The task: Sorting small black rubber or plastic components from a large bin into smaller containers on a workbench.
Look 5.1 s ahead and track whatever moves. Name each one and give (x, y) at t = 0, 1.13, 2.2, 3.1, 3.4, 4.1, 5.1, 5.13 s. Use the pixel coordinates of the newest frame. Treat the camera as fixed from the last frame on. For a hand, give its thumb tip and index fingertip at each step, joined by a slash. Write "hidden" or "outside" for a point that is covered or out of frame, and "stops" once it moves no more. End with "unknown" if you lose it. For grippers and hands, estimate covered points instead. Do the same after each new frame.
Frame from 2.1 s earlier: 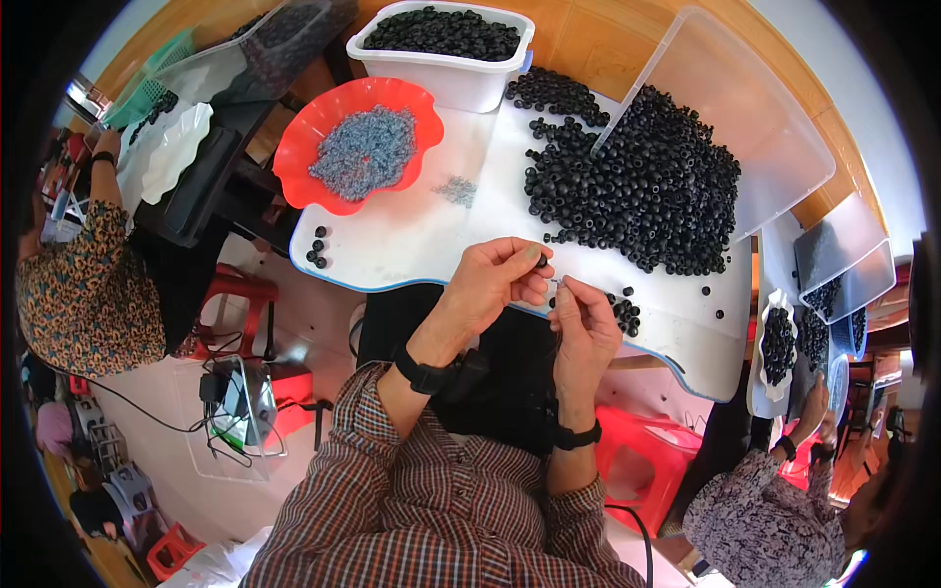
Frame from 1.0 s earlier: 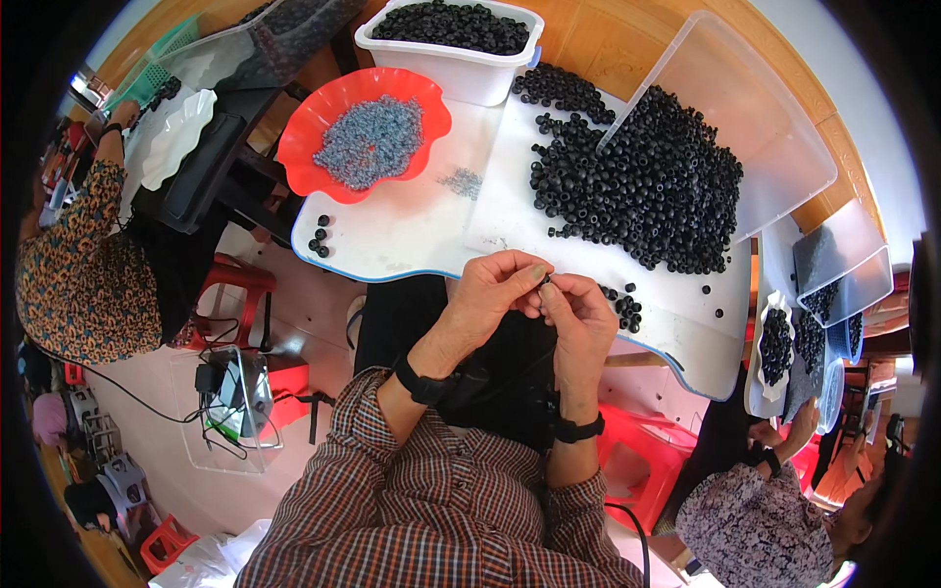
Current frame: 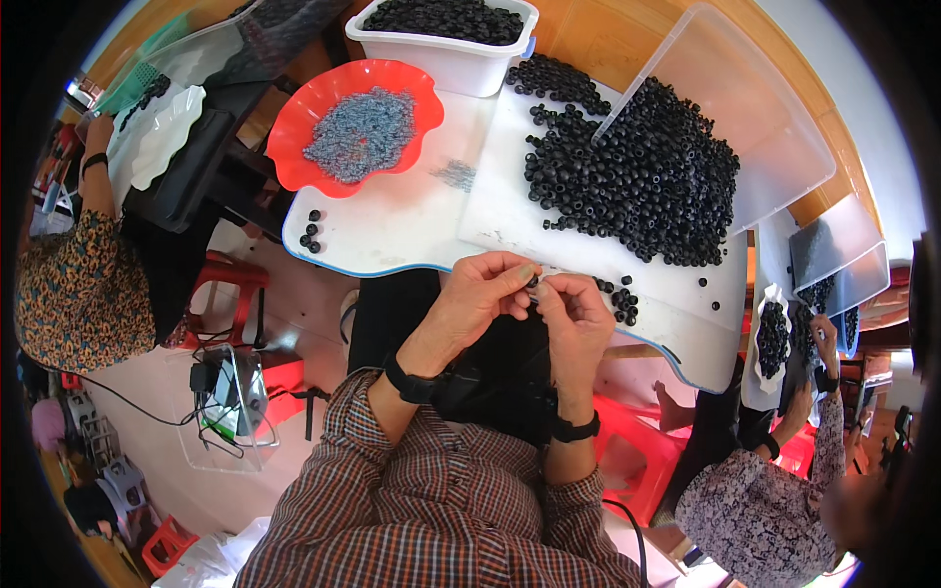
round black plastic cap: (532, 281) (514, 270) (514, 268) (519, 271) stops
small black plastic insert: (556, 225) (556, 225) (553, 233) (535, 265) stops
left hand: (523, 264)/(536, 270) (505, 254)/(520, 260) (504, 252)/(520, 260) (510, 255)/(526, 261) stops
right hand: (547, 287)/(552, 285) (560, 249)/(562, 223) (560, 238)/(565, 231) (540, 274)/(541, 258) (536, 277)/(538, 262) (542, 274)/(541, 263) (535, 279)/(533, 263) (535, 279)/(532, 263)

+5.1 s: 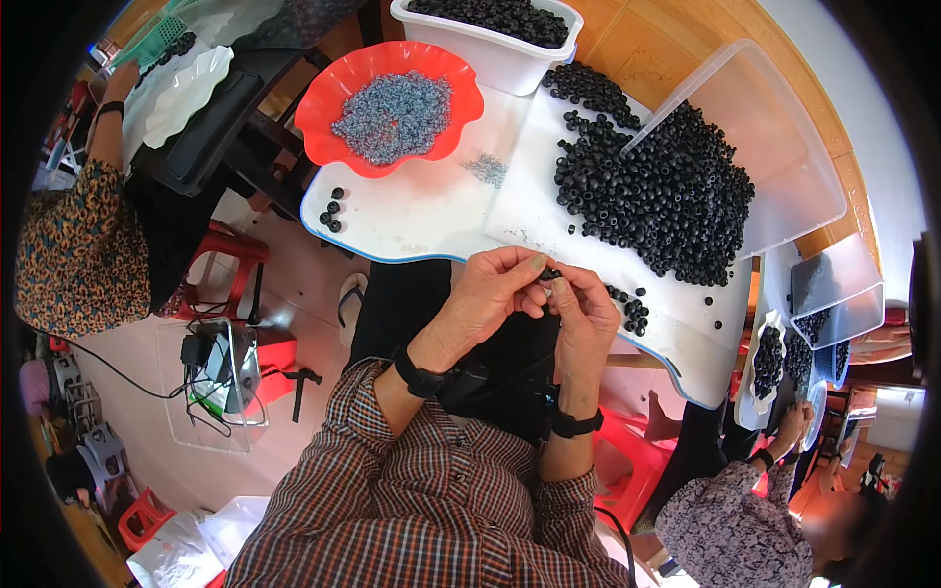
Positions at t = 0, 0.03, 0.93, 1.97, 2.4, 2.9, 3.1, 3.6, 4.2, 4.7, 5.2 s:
left hand: (536, 257)/(551, 266) (536, 257)/(551, 266) (535, 258)/(550, 263) (534, 254)/(551, 262) (535, 256)/(551, 264) (537, 258)/(551, 264) (536, 261)/(550, 261) (544, 274)/(550, 269) (523, 259)/(546, 258) (529, 262)/(547, 259) (547, 292)/(560, 267)

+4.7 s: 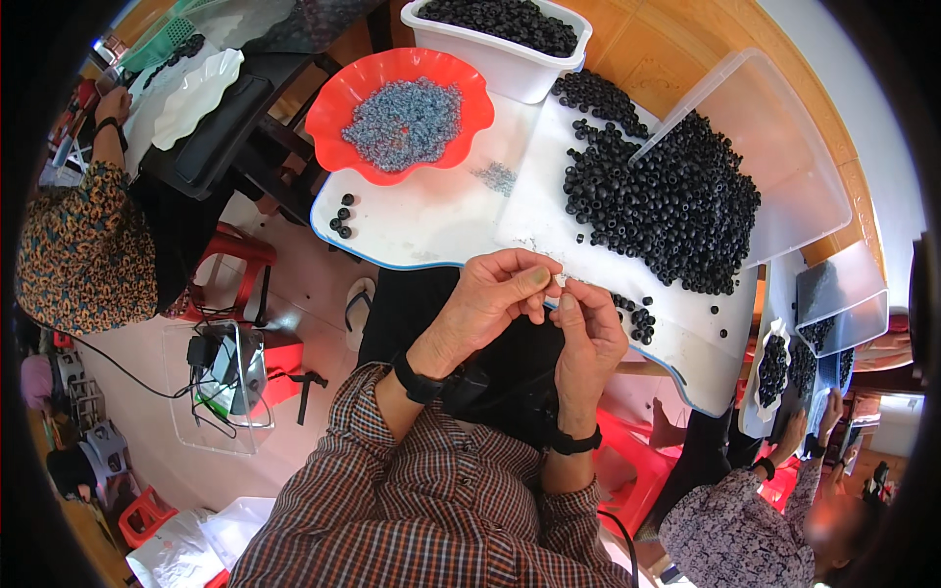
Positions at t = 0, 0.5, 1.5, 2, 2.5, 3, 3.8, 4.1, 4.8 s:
left hand: (538, 272)/(556, 268) (556, 301)/(568, 276) (527, 29)/(525, 39) (484, 141)/(488, 143) (487, 199)/(487, 182) (487, 199)/(482, 191) (569, 299)/(564, 310) (568, 297)/(567, 288) (574, 303)/(576, 286)
right hand: (565, 299)/(568, 286) (565, 298)/(567, 287) (568, 306)/(567, 304) (563, 304)/(563, 304) (549, 306)/(552, 305) (541, 305)/(544, 302) (566, 317)/(573, 311) (596, 330)/(601, 323) (599, 325)/(600, 319)

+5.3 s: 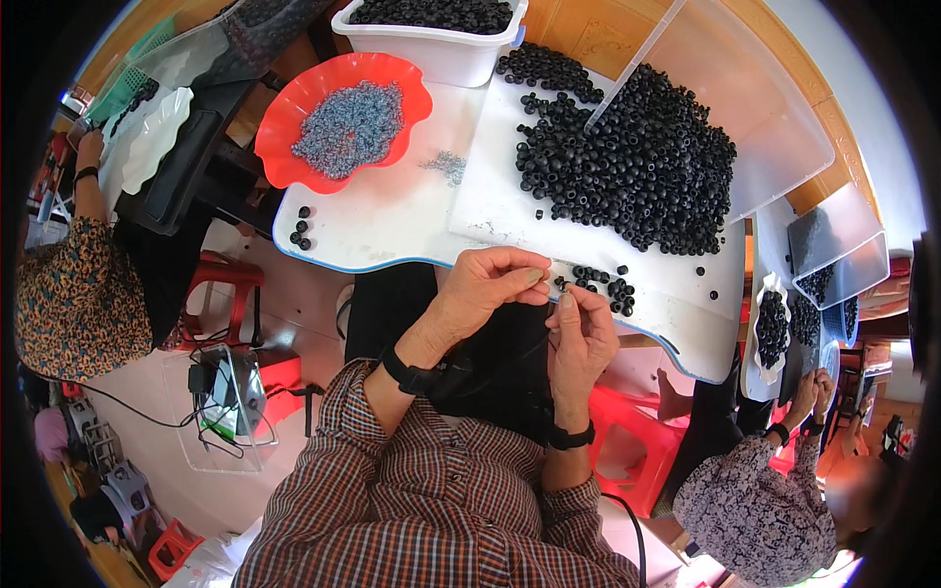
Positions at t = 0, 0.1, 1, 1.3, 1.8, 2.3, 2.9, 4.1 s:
right hand: (566, 299)/(567, 292) (564, 299)/(565, 292) (554, 297)/(557, 288) (551, 296)/(553, 288) (550, 294)/(549, 285) (548, 295)/(548, 286) (542, 297)/(546, 293) (542, 299)/(546, 293)

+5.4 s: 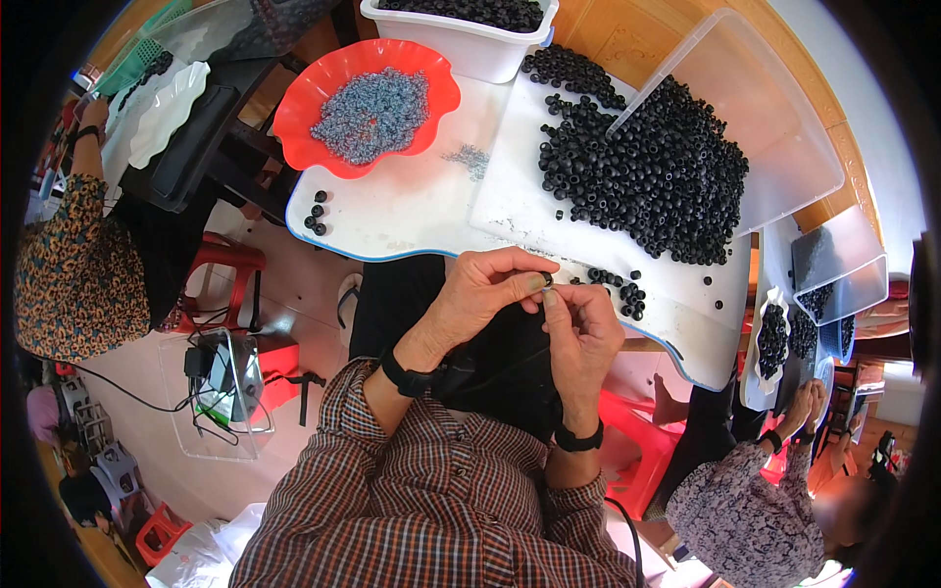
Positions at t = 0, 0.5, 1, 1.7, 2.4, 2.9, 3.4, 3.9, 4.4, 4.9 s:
left hand: (536, 283)/(553, 271) (537, 284)/(552, 268) (538, 286)/(552, 270) (527, 269)/(545, 263) (531, 273)/(546, 264) (532, 276)/(543, 271) (526, 267)/(543, 264) (533, 280)/(547, 271) (533, 280)/(543, 272) (525, 269)/(547, 264)

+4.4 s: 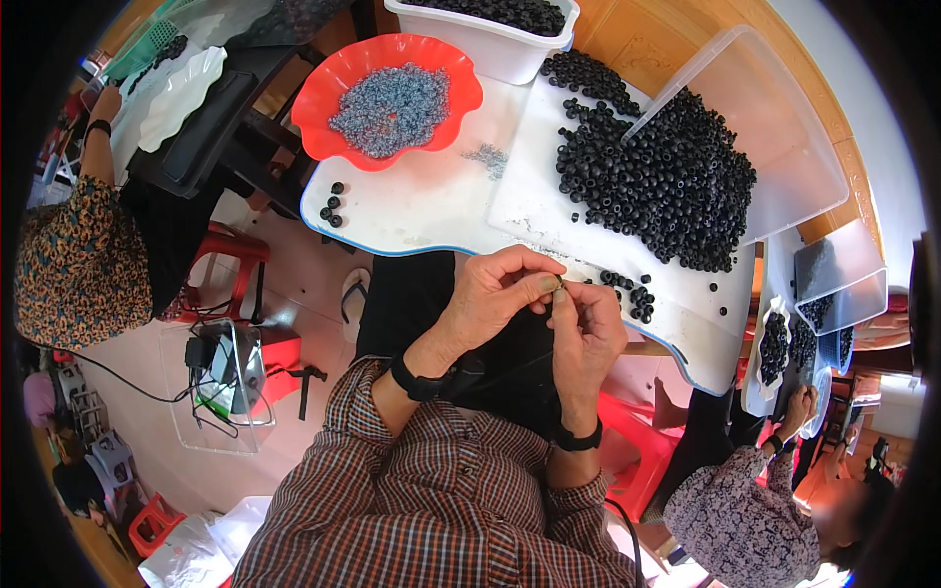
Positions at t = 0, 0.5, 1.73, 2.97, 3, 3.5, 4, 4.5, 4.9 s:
round black plastic cap: (559, 279) (556, 280) (557, 283) (540, 296) (539, 294) (523, 273) (526, 272) (543, 264) (548, 267)
small black plastic insert: (575, 216) (575, 216) (575, 216) (575, 216) (575, 216) (574, 216) (572, 234) (565, 264) (565, 272)
left hand: (549, 281)/(559, 273) (542, 269)/(563, 265) (539, 277)/(562, 269) (530, 292)/(546, 287) (530, 288)/(545, 283) (511, 268)/(529, 261) (514, 266)/(531, 259) (529, 259)/(547, 252) (534, 260)/(553, 253)
right hand: (562, 293)/(565, 292) (578, 293)/(577, 284) (573, 298)/(574, 289) (552, 301)/(552, 296) (555, 296)/(553, 291) (578, 225)/(583, 216) (576, 241)/(582, 230) (568, 274)/(568, 258) (561, 282)/(569, 269)

